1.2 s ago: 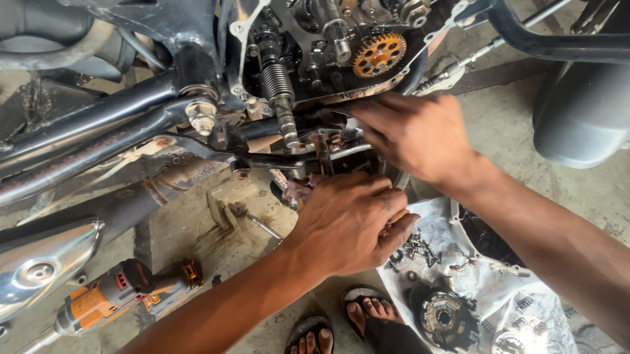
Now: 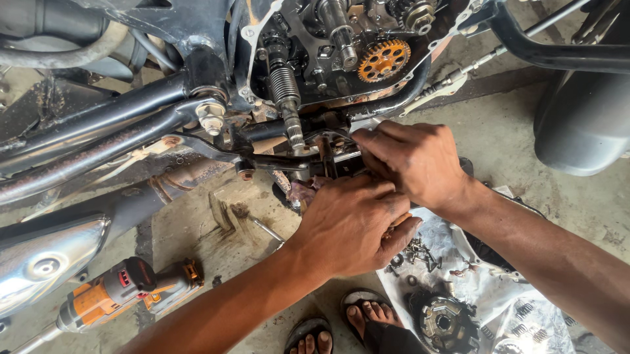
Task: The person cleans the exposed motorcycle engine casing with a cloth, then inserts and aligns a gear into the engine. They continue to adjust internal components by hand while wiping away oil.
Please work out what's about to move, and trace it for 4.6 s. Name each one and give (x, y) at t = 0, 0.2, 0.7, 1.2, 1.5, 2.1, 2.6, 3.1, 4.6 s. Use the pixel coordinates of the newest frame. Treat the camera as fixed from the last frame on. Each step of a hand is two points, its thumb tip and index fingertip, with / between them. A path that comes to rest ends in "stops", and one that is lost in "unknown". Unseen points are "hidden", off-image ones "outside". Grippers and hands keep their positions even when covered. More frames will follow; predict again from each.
right hand: (368, 161)/(359, 138) (373, 145)/(366, 135) (354, 95)/(348, 78) (350, 92)/(340, 78) (358, 99)/(349, 86) (376, 107)/(368, 92) (349, 95)/(339, 75) (365, 116)/(355, 99) (340, 114)/(331, 95)

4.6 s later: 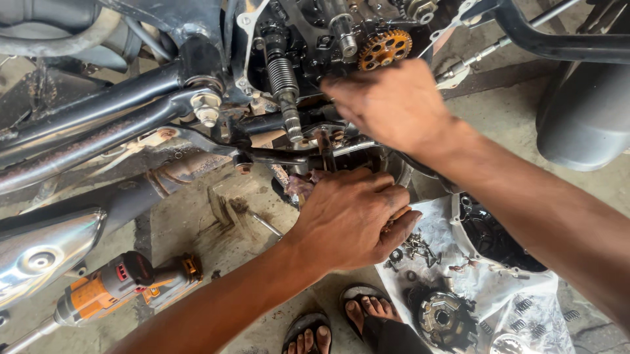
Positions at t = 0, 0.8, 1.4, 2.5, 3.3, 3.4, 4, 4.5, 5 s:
flat metal scraper blade: hidden hidden (327, 96) hidden (416, 86) (403, 88) (390, 90) (376, 99) (401, 91)
right hand: (338, 107)/(329, 86) (312, 97)/(318, 91) (353, 114)/(340, 99) (369, 119)/(360, 106) (428, 94)/(429, 90) (415, 96)/(419, 91) (403, 104)/(405, 97) (396, 108)/(398, 104) (418, 111)/(424, 106)

